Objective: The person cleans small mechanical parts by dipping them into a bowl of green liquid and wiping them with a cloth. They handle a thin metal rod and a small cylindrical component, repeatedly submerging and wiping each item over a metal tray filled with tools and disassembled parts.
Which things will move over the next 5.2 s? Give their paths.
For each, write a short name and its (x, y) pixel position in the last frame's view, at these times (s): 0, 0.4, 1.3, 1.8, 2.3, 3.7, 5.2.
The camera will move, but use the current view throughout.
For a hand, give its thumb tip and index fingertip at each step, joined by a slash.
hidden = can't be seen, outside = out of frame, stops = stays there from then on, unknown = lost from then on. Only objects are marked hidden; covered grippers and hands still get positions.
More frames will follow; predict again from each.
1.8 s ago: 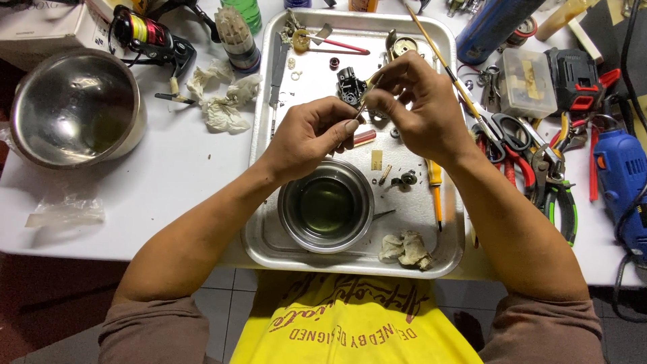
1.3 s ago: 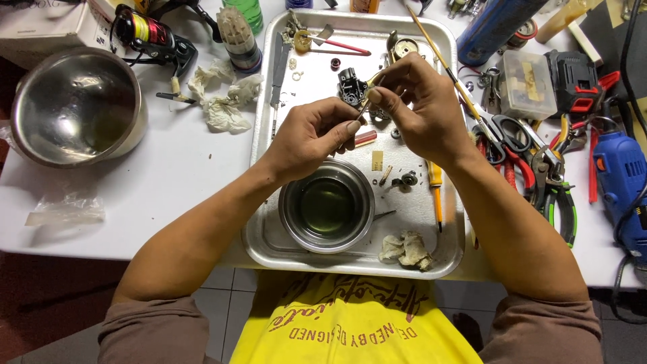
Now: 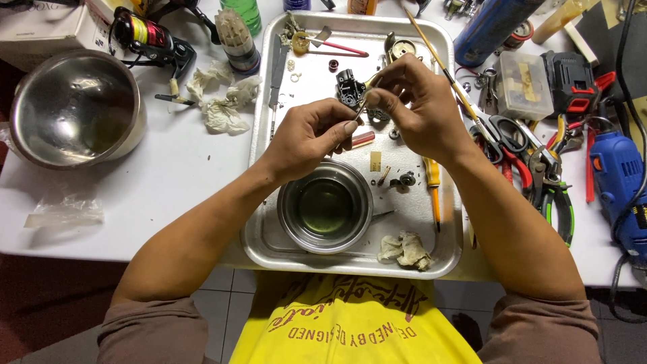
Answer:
right hand: (367, 95)/(378, 88) (363, 103)/(378, 90) (365, 102)/(378, 89) (361, 106)/(376, 90) (361, 106)/(376, 89) (365, 99)/(377, 89) (366, 97)/(378, 89)

